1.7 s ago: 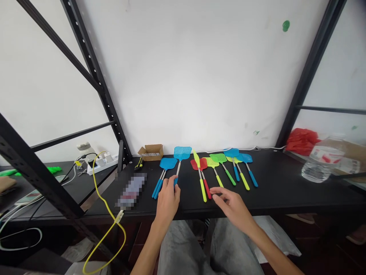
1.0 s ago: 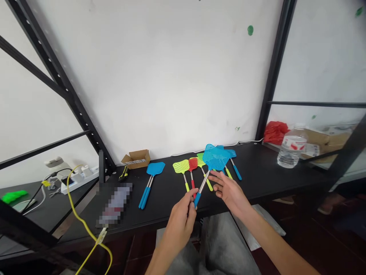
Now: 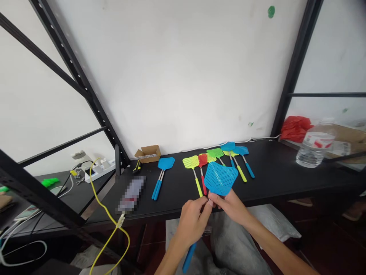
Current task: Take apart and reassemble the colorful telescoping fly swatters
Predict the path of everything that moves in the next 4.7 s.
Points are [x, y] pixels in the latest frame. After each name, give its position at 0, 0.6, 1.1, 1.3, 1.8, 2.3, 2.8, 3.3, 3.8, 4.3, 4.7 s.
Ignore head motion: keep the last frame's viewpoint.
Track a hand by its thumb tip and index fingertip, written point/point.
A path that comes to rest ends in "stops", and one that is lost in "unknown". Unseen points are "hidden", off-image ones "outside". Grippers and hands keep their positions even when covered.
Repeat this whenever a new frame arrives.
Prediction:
blue telescoping fly swatter: [207, 208] [223, 189] [222, 181] [222, 182] [232, 176] [227, 175] [237, 172] [244, 172] [215, 174] [208, 172] [213, 165]
left hand: [211, 201]/[212, 214] [213, 204]/[209, 219] [205, 194]/[208, 193] [208, 195]/[209, 203] [197, 196]/[196, 205] [188, 198]/[187, 205] [191, 199]/[188, 206] [181, 199]/[181, 201] [151, 193]/[154, 191] [165, 187]/[168, 183] [171, 180]/[177, 180]
right hand: [209, 193]/[212, 198] [232, 169]/[230, 173] [223, 175]/[218, 181] [214, 183]/[208, 192] [250, 160]/[247, 167] [244, 161]/[238, 167] [229, 169]/[222, 177] [252, 161]/[244, 166] [268, 155]/[265, 161] [267, 156]/[265, 163] [263, 160]/[259, 166]

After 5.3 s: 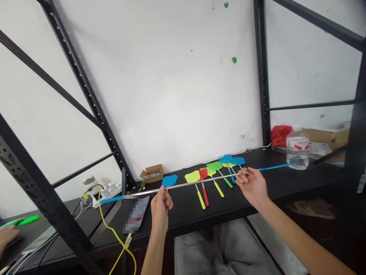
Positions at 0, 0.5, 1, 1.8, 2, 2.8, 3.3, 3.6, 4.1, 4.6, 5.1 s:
blue telescoping fly swatter: [203, 180] [212, 178] [203, 179] [212, 185] [214, 184] [219, 181] [217, 174] [218, 179] [216, 181] [212, 181] [208, 183]
left hand: [165, 186]/[167, 198] [144, 190]/[144, 206] [138, 190]/[137, 204] [137, 196]/[136, 210] [147, 194]/[146, 207] [177, 191]/[177, 209] [160, 190]/[158, 207] [157, 190]/[154, 208] [155, 191]/[151, 209] [158, 192]/[155, 209] [155, 193]/[152, 209]
right hand: [247, 166]/[246, 174] [269, 156]/[267, 162] [287, 149]/[277, 158] [289, 159]/[279, 163] [281, 159]/[272, 164] [250, 160]/[243, 167] [280, 152]/[277, 154] [270, 153]/[271, 153] [261, 157]/[260, 155] [254, 158]/[253, 155] [249, 158]/[245, 158]

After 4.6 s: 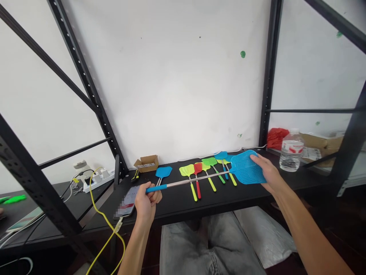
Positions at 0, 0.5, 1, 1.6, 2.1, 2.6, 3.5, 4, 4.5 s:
blue telescoping fly swatter: [207, 176] [203, 178] [204, 180] [208, 181] [182, 170] [178, 186] [182, 183] stops
blue telescoping fly swatter: [160, 182] [160, 182] [160, 182] [160, 182] [160, 182] [160, 182] [160, 182] [165, 172] [213, 178]
left hand: [152, 183]/[148, 199] [148, 183]/[144, 199] [155, 183]/[151, 200] [174, 187]/[176, 200] [175, 188]/[175, 200] [181, 195]/[179, 201] [166, 198]/[165, 193] [166, 190]/[169, 183] [196, 197]/[201, 189]
right hand: [250, 157]/[249, 154] [247, 157]/[242, 156] [239, 160]/[232, 160] [232, 162]/[227, 165] [232, 163]/[229, 162] [222, 168]/[219, 169] [219, 170]/[216, 172] [218, 172]/[214, 174] [216, 172]/[209, 175]

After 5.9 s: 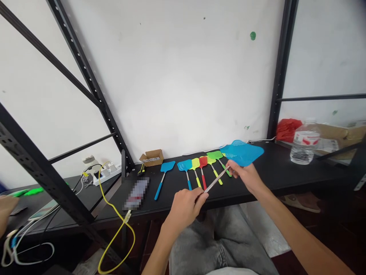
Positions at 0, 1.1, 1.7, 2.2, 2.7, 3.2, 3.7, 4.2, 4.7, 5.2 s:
blue telescoping fly swatter: [218, 178] [206, 186] [210, 182] [214, 179] [218, 175] [221, 171] [228, 167] [232, 166] [222, 165] [216, 165]
left hand: [205, 194]/[200, 204] [202, 191]/[203, 201] [199, 192]/[197, 203] [203, 193]/[200, 201] [202, 193]/[198, 203] [196, 192]/[192, 201] [197, 193]/[193, 201] [193, 193]/[192, 199] [164, 185]/[165, 186] [188, 187]/[189, 184]
right hand: [231, 160]/[230, 166] [218, 169]/[215, 177] [237, 156]/[231, 163] [212, 174]/[207, 185] [228, 162]/[223, 169] [233, 159]/[229, 164] [221, 167]/[216, 175] [235, 157]/[230, 164] [250, 151]/[244, 155] [252, 151]/[248, 158]

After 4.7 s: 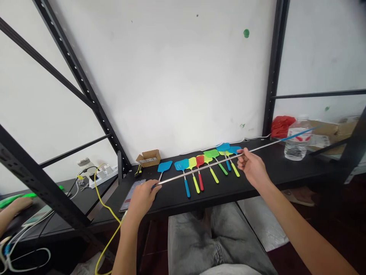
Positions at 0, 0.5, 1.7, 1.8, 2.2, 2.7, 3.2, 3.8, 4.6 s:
blue telescoping fly swatter: [217, 163] [211, 164] [182, 169] [183, 170] [185, 170] [201, 169] [199, 170] [201, 173] [218, 166]
left hand: [160, 185]/[161, 186] [183, 187]/[185, 183] [151, 174]/[150, 181] [152, 174]/[151, 180] [144, 175]/[147, 178] [118, 181]/[127, 187] [133, 178]/[138, 190] [160, 176]/[162, 192] [161, 173]/[163, 190]
right hand: [244, 149]/[239, 153] [246, 149]/[242, 156] [237, 153]/[232, 158] [237, 153]/[232, 157] [253, 149]/[242, 153] [274, 147]/[260, 149] [269, 148]/[255, 151] [251, 154]/[237, 159] [263, 146]/[250, 151]

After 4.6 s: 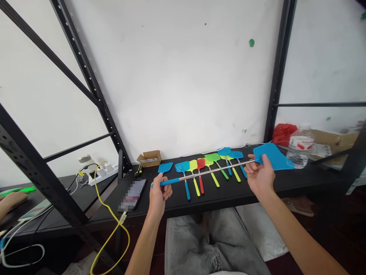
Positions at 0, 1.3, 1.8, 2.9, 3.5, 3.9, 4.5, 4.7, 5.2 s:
blue telescoping fly swatter: [220, 170] [230, 171] [236, 174] [178, 170] [179, 179] stops
blue telescoping fly swatter: [161, 176] [161, 176] [161, 176] [161, 176] [161, 176] [162, 180] [163, 169] [175, 163] [210, 174]
left hand: [163, 173]/[164, 191] [184, 181]/[180, 203] [197, 187]/[193, 210] [177, 183]/[177, 180] [175, 188]/[174, 185] [162, 192]/[162, 190] [162, 185]/[162, 177] [168, 183]/[172, 175] [199, 189]/[203, 186]
right hand: [265, 152]/[253, 157] [262, 154]/[247, 161] [254, 161]/[237, 168] [215, 171]/[208, 172] [214, 171]/[208, 177] [213, 172]/[207, 178] [214, 171]/[209, 178] [214, 172]/[209, 178] [214, 170]/[210, 172]

